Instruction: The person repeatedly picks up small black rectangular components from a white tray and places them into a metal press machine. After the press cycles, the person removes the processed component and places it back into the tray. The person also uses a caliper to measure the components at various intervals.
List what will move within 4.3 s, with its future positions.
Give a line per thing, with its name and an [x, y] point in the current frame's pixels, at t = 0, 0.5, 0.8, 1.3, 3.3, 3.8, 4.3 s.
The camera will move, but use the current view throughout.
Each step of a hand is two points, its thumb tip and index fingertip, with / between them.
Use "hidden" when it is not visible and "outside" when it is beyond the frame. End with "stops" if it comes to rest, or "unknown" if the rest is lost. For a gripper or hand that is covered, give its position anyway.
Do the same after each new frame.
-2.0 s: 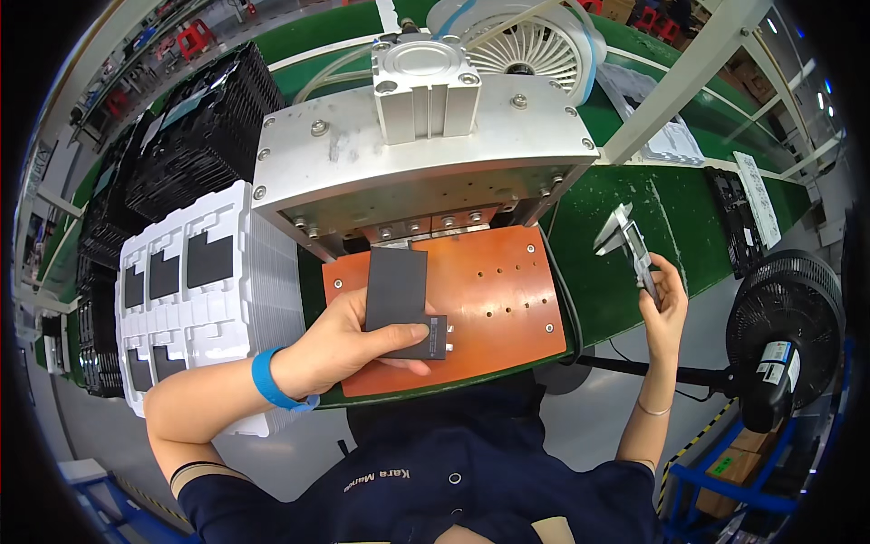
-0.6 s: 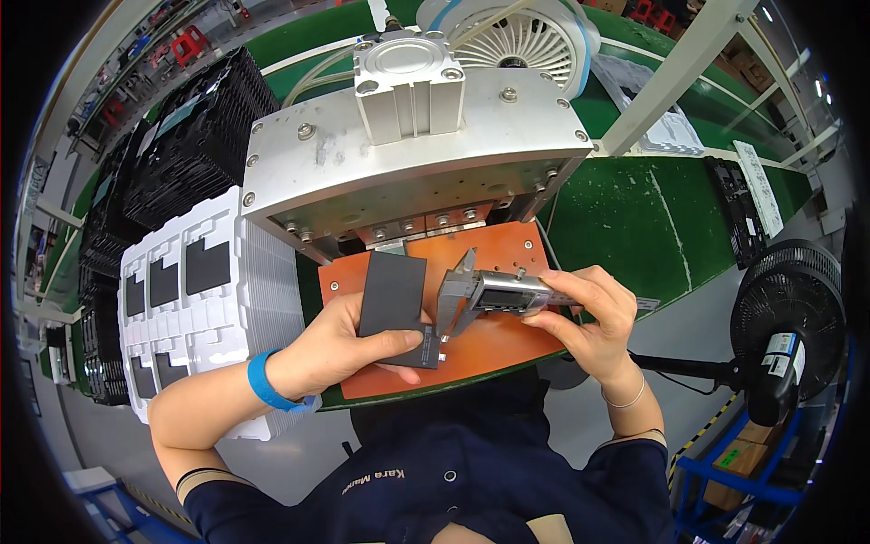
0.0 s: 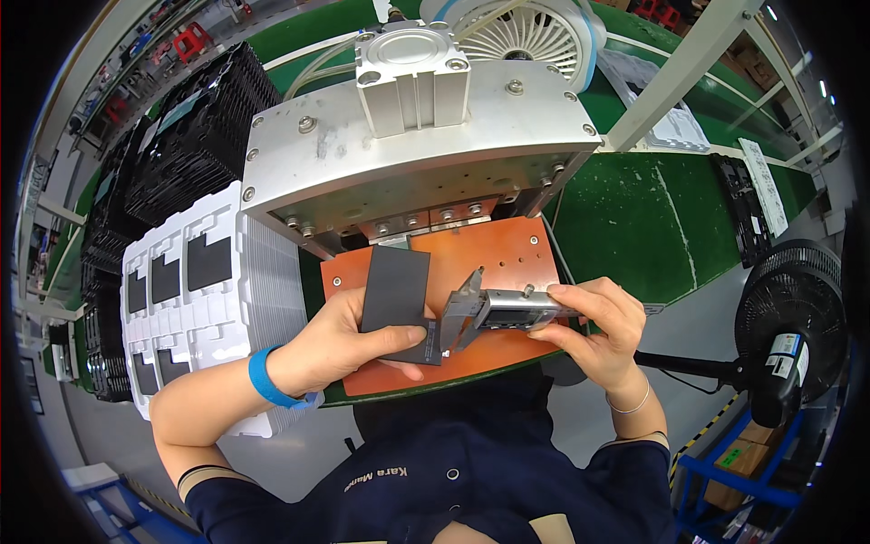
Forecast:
silver digital caliper: [519, 309] [520, 306] [528, 308] [642, 231] [620, 238] stops
white plastic tray: [185, 310] [185, 310] [185, 310] [185, 310] [194, 290] [135, 348] [125, 352]
black L-shaped component: [397, 305] [397, 304] [408, 295] [265, 347] [260, 335] [186, 341] [134, 347]
left hand: [419, 330]/[430, 317] [420, 330]/[431, 317] [410, 328]/[425, 310] [218, 394]/[212, 355] [106, 288]/[124, 297] [88, 393]/[95, 383] [127, 416]/[129, 405]
right hand: [529, 334]/[550, 288] [528, 331]/[546, 285] [544, 324]/[568, 278] [640, 234]/[649, 221] unknown

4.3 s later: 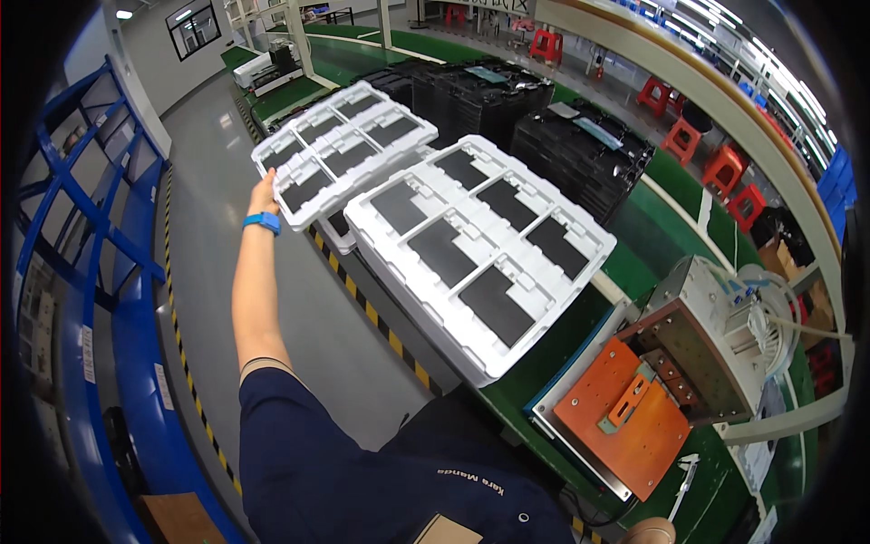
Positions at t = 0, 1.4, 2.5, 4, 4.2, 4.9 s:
white plastic tray: [333, 146] [379, 150] hidden hidden hidden hidden
black L-shaped component: [557, 245] [548, 236] [623, 437] [623, 433] [628, 436] [642, 414]
black L-shaped component: [461, 169] [455, 169] [508, 228] stops
left hand: [276, 165]/[287, 165] [487, 161]/[480, 158] [558, 450]/[603, 430] [552, 470]/[601, 447] [552, 470]/[602, 447] [569, 462]/[624, 423]

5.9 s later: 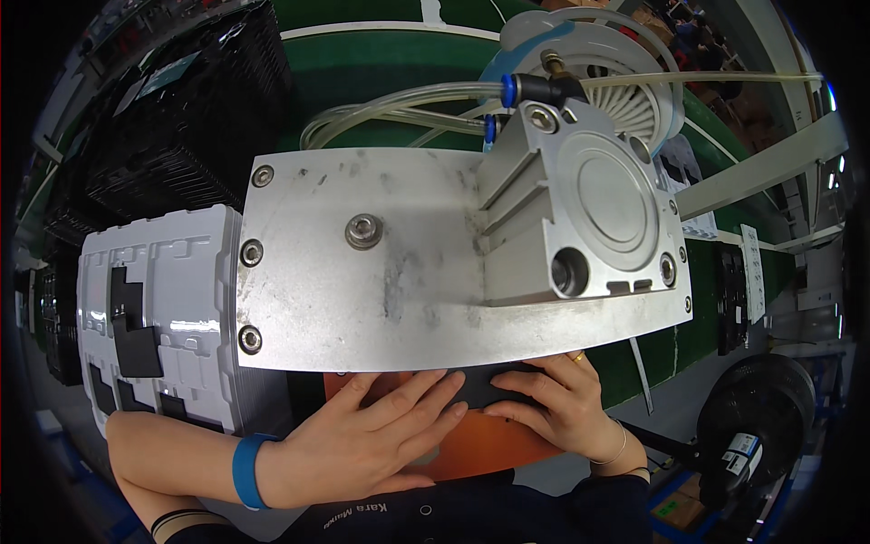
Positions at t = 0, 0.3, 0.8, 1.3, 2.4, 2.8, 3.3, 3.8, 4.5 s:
black L-shaped component: [478, 384] [477, 373] [492, 373] [464, 420] [459, 430] [460, 434] [462, 440] [459, 440] [464, 457]
left hand: [429, 487]/[455, 410] [428, 483]/[456, 409] [429, 440]/[441, 395] [442, 441]/[444, 433] [440, 445]/[439, 440] [439, 447]/[432, 447] [444, 455]/[431, 454] [437, 455]/[431, 452] [431, 477]/[400, 473]
right hand: [491, 411]/[502, 382] [490, 408]/[505, 381] [511, 402]/[533, 372] [468, 391]/[453, 365] [544, 323]/[544, 315] [500, 387]/[496, 370] [474, 400]/[461, 391] [547, 330]/[541, 317] [554, 320]/[559, 312]

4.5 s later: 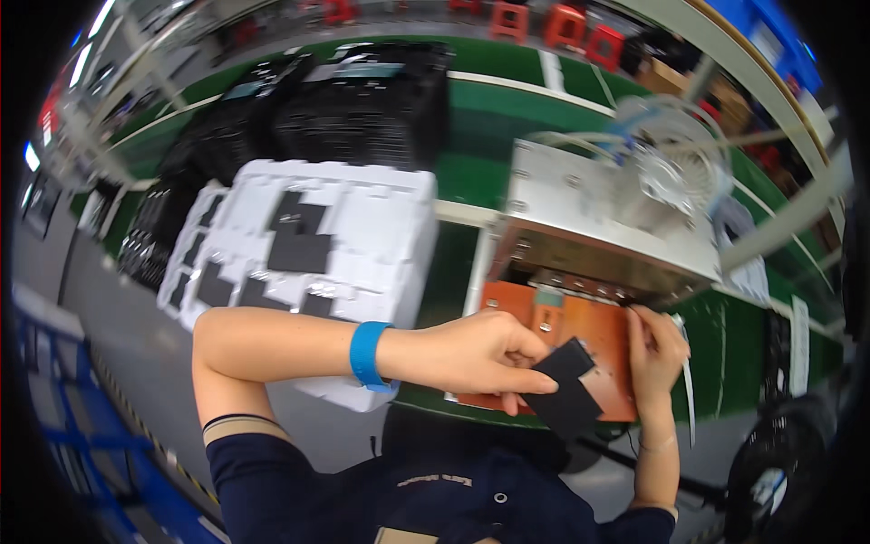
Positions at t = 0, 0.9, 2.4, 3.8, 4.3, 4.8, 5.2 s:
black L-shaped component: [564, 389] [259, 205] [247, 208] stops
black L-shaped component: [298, 249] [292, 241] [564, 366] [572, 340] [574, 356] [574, 356] [582, 341]
left hand: [543, 389]/[515, 391] [266, 225]/[262, 194] [498, 452]/[549, 399] [517, 434]/[558, 367] [518, 439]/[557, 376] [518, 436]/[557, 374] [534, 415]/[567, 365]
right hand: [633, 315]/[637, 308] [305, 267]/[307, 240] [573, 360]/[570, 327] [578, 374]/[592, 347] [577, 379]/[591, 353] [576, 379]/[592, 354] [587, 371]/[600, 347]

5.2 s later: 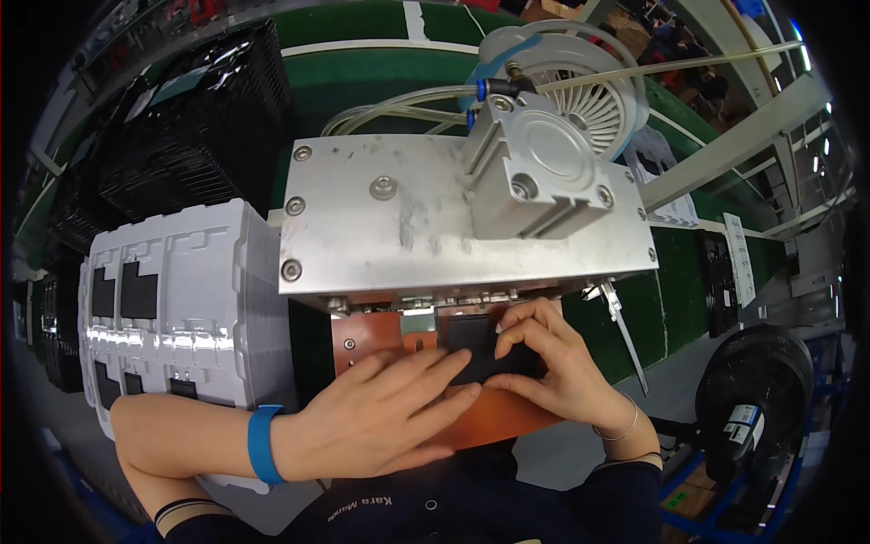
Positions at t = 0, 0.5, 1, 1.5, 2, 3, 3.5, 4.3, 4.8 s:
black L-shaped component: [478, 348] [304, 353] [197, 284] stops
black L-shaped component: [137, 292] [137, 292] [137, 292] [144, 278] [116, 334] [465, 382] [463, 383] [468, 343] [473, 354]
black L-shaped component: [135, 385] [135, 385] [135, 385] [168, 408] [168, 383] [202, 340] stops
left hand: [442, 448]/[464, 388] [263, 372]/[268, 360] [141, 298]/[122, 296] [174, 375]/[161, 375] [180, 338]/[164, 347] [420, 477]/[458, 408] [423, 480]/[457, 411] [433, 458]/[459, 378] [432, 462]/[457, 385]
right hand: [495, 377]/[502, 352] [451, 431]/[479, 369] [242, 348]/[228, 331] [157, 287]/[151, 261] [163, 329]/[137, 319] [480, 369]/[459, 344] [478, 363]/[456, 340] [486, 379]/[493, 350] [485, 385]/[502, 362]

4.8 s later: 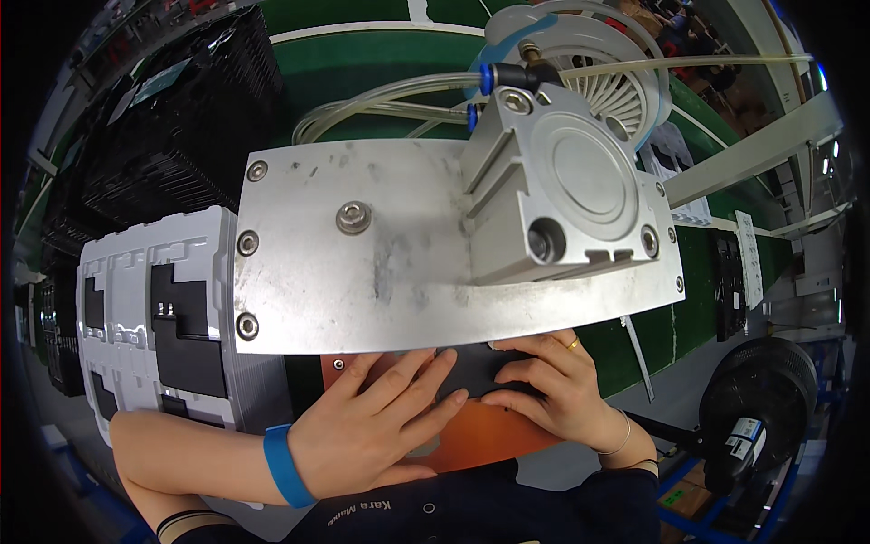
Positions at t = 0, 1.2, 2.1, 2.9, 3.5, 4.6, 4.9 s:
black L-shaped component: [476, 370] [475, 392] [477, 365] [142, 283] [126, 307] stops
black L-shaped component: [188, 360] [188, 360] [188, 360] [185, 351] [450, 448] [466, 399] [476, 400]
left hand: [430, 478]/[457, 401] [428, 484]/[459, 411] [441, 463]/[461, 400] [120, 294]/[104, 264] [146, 389]/[108, 324] [421, 493]/[460, 430] [420, 496]/[458, 430]
right hand: [487, 401]/[506, 379] [486, 411]/[510, 385] [495, 397]/[513, 384] [219, 378]/[189, 341] [480, 461]/[473, 444] [481, 381]/[455, 363] [493, 396]/[486, 368]

